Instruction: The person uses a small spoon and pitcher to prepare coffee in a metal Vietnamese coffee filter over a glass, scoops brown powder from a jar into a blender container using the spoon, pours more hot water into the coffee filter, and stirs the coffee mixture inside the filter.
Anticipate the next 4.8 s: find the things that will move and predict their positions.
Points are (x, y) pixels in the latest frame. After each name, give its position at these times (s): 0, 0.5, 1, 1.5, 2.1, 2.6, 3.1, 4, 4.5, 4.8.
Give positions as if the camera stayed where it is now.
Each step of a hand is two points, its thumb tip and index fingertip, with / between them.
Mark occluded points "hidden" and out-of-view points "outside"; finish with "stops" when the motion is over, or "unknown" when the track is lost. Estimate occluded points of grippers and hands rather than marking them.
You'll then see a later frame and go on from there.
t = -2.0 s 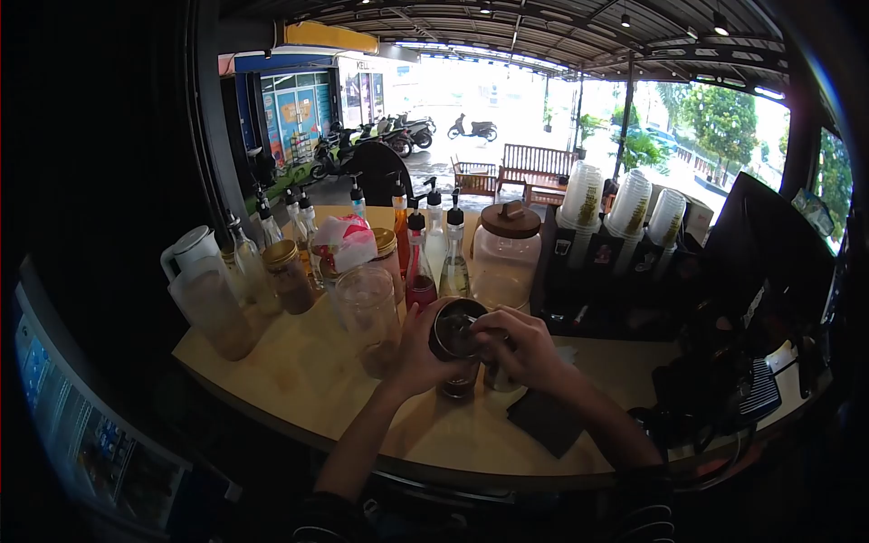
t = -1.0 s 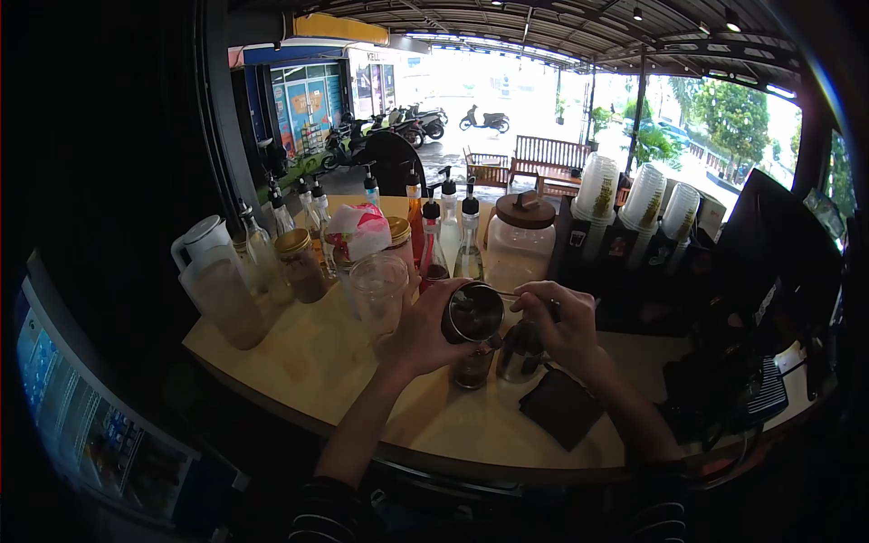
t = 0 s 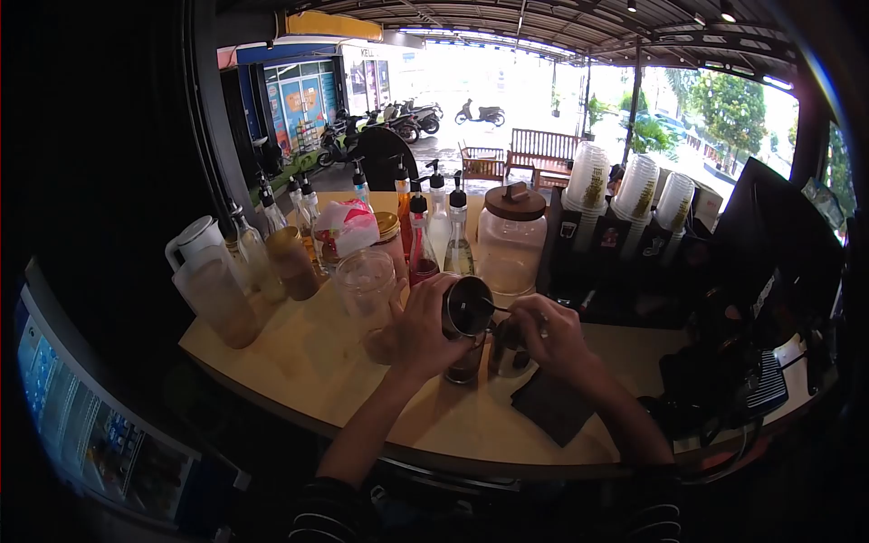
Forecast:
metal Vietnamese coffee filter: (466, 307) (449, 295) (451, 298) (452, 301) (457, 304) (461, 306) (468, 309) (467, 308) (463, 307) (462, 303)
small metal spoon: (502, 310) (559, 307) (547, 350) (545, 348) stops
small steel pitcher: (509, 350) (509, 350) (509, 350) (516, 338) (504, 273) (478, 256) (479, 248) (492, 238) (495, 242) (498, 245)
left hand: (477, 332)/(456, 279) (470, 319)/(438, 268) unknown
right hand: (515, 313)/(515, 308) (578, 313)/(570, 309) (558, 370)/(548, 351) (537, 343)/(533, 349) (553, 274)/(562, 287) (523, 249)/(538, 257) (508, 246)/(528, 244) (502, 236)/(523, 234) (505, 234)/(526, 234) (509, 238)/(529, 238)

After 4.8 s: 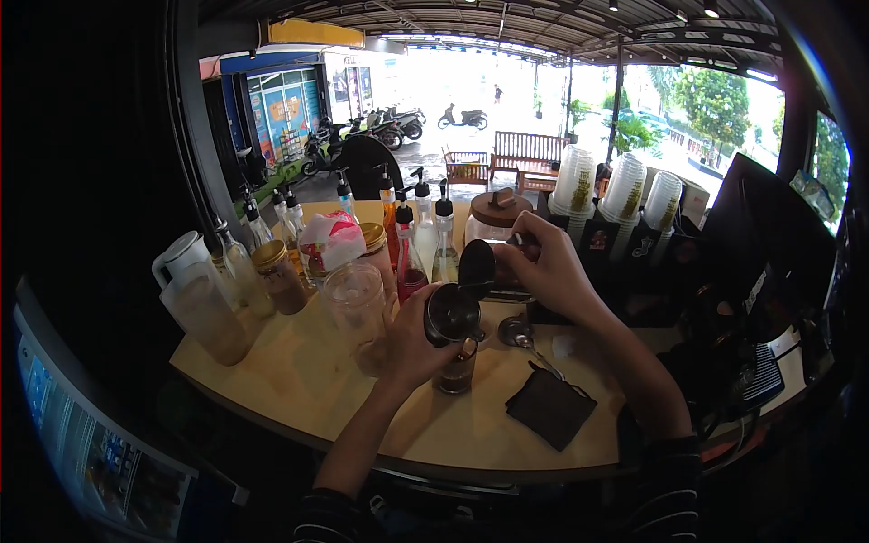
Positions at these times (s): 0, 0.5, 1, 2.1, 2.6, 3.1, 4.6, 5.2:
metal Vietnamese coffee filter: (452, 315) (450, 314) (453, 316) (442, 295) (448, 313) (454, 328) stops
small steel pitcher: (492, 269) (499, 274) (501, 272) (518, 351) (510, 358) (508, 358) (498, 356) (498, 356)
clear plastic jar of brown powder: (360, 316) (360, 316) (360, 316) (360, 316) (360, 316) (360, 316) (366, 346) (365, 353)
left hand: (466, 342)/(438, 287) (459, 343)/(437, 286) (463, 346)/(438, 290) (459, 320)/(429, 270) (464, 340)/(436, 287) (470, 353)/(443, 298) (353, 376)/(334, 318) (349, 379)/(330, 322)
right hand: (498, 248)/(518, 247) (506, 251)/(530, 250) (509, 252)/(530, 251) (542, 335)/(548, 345) (536, 345)/(539, 357) (536, 347)/(537, 359) (335, 343)/(336, 342) (363, 375)/(353, 354)

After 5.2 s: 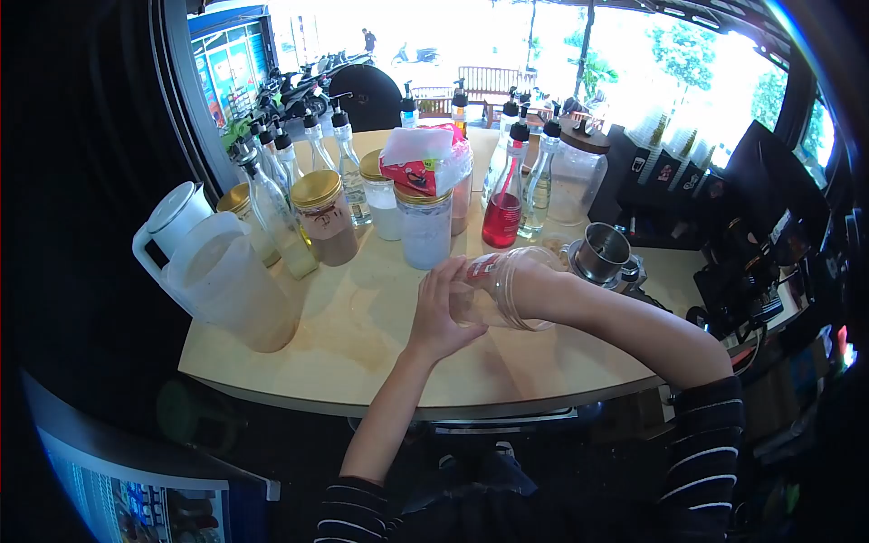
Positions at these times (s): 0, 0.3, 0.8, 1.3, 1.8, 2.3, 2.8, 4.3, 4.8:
clear plastic jar of brown powder: (492, 291) (496, 290) (497, 289) (493, 288) (491, 283) (476, 272) (480, 256) (468, 259) (465, 261)
translucent plastic scoop: hidden hidden hidden (484, 299) (509, 290) (560, 242) (644, 234) (635, 229) (631, 242)
left hand: (482, 325)/(460, 258) (484, 327)/(465, 259) (484, 327)/(464, 259) (484, 325)/(464, 259) (485, 320)/(458, 259) (495, 323)/(458, 265) (517, 301)/(468, 256) (507, 304)/(454, 259) (503, 308)/(452, 263)
right hand: (507, 315)/(479, 294) (496, 312)/(466, 294) (514, 309)/(482, 300) (527, 306)/(504, 303) (538, 293)/(518, 282) (597, 251)/(581, 236) (668, 246)/(660, 234) (656, 249)/(654, 228) (654, 264)/(649, 241)

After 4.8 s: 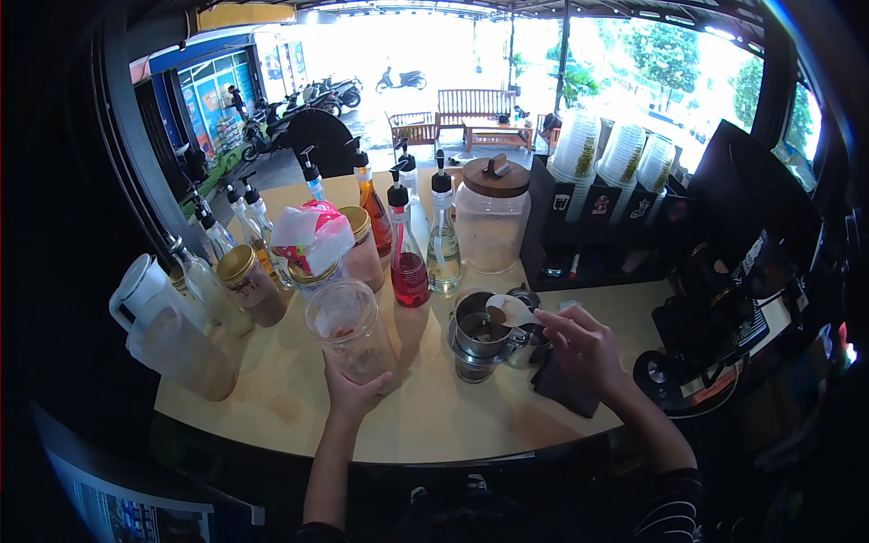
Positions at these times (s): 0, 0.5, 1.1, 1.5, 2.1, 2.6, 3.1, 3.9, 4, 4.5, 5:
small steel pitcher: (525, 342) (525, 342) (525, 342) (525, 342) (525, 342) (525, 342) (525, 342) (528, 338) (527, 337) (530, 335) (555, 323)
translucent plastic scoop: (516, 312) (509, 312) (515, 295) (513, 294) (479, 278) (332, 312) hidden hidden hidden hidden hidden
left hand: (390, 377)/(345, 333) (391, 376)/(344, 331) (391, 376)/(345, 330) (390, 375)/(345, 330) (391, 375)/(346, 333) (384, 376)/(330, 335) (371, 373)/(312, 334) (502, 350)/(451, 290) (504, 353)/(461, 290) (501, 355)/(477, 310) (500, 355)/(471, 310)
right hand: (550, 334)/(537, 312) (548, 333)/(532, 310) (560, 316)/(541, 294) (561, 316)/(540, 294) (527, 297)/(509, 277) (355, 316)/(346, 307) (493, 303)/(489, 283) (561, 318)/(556, 321) (562, 318)/(557, 324) (556, 329)/(556, 335) (583, 313)/(586, 320)

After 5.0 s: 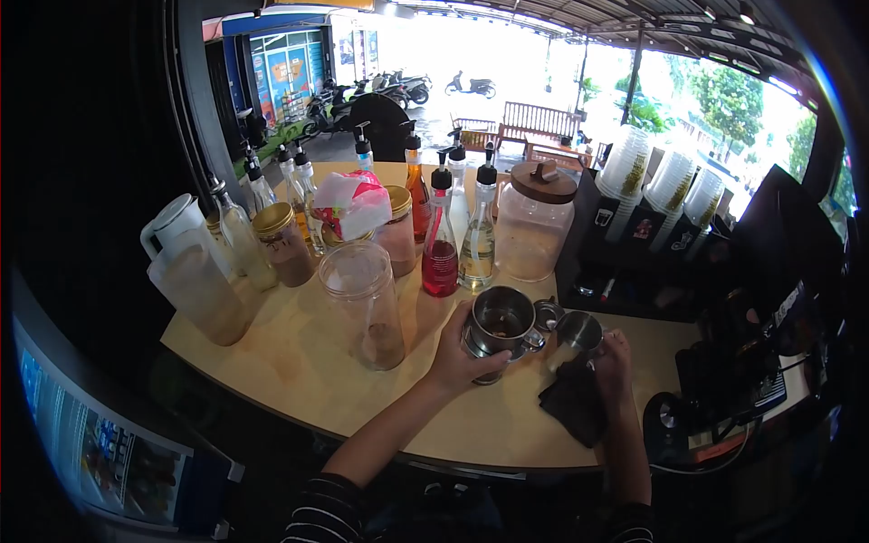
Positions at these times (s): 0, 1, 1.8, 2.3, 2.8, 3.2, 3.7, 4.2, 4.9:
small steel pitcher: (576, 341) (561, 287) (561, 287) (557, 285) (553, 282) (561, 283) (560, 274) (567, 273) (570, 318)
right hand: (606, 335)/(608, 343) (589, 261)/(606, 261) (578, 263)/(596, 256) (571, 262)/(589, 256) (566, 262)/(586, 254) (575, 259)/(593, 253) (572, 251)/(592, 248) (577, 249)/(594, 247) (598, 301)/(609, 306)

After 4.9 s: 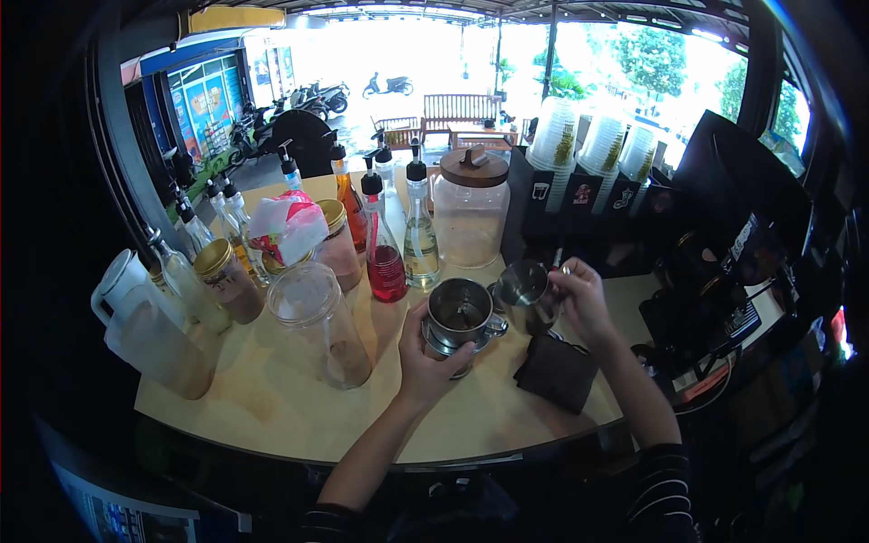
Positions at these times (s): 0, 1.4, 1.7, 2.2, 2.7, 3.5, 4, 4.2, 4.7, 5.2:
metal Vietnamese coffee filter: (458, 314) (458, 314) (457, 314) (451, 315) (455, 315) (465, 302) (455, 294) (453, 294) stops
small metal spoon: (555, 334) (545, 269) (483, 294) (461, 306) (471, 296) (482, 289) (476, 286) (476, 288) (477, 292) (482, 283)
small steel pitcher: (527, 296) (503, 338) stops
left hand: (474, 345)/(438, 298) (475, 345)/(440, 297) (478, 347)/(441, 300) (477, 347)/(441, 298) (474, 346)/(436, 293) (482, 330)/(451, 271) (492, 320)/(437, 273) (486, 317)/(431, 273) (484, 325)/(435, 263) (482, 325)/(434, 259)
right hand: (551, 272)/(563, 275) (558, 284)/(559, 285) (519, 302)/(511, 294) (487, 309)/(479, 298) (488, 287)/(475, 284) (512, 308)/(494, 293) (502, 320)/(488, 300) (502, 314)/(486, 288) (501, 321)/(487, 295) (503, 315)/(490, 289)

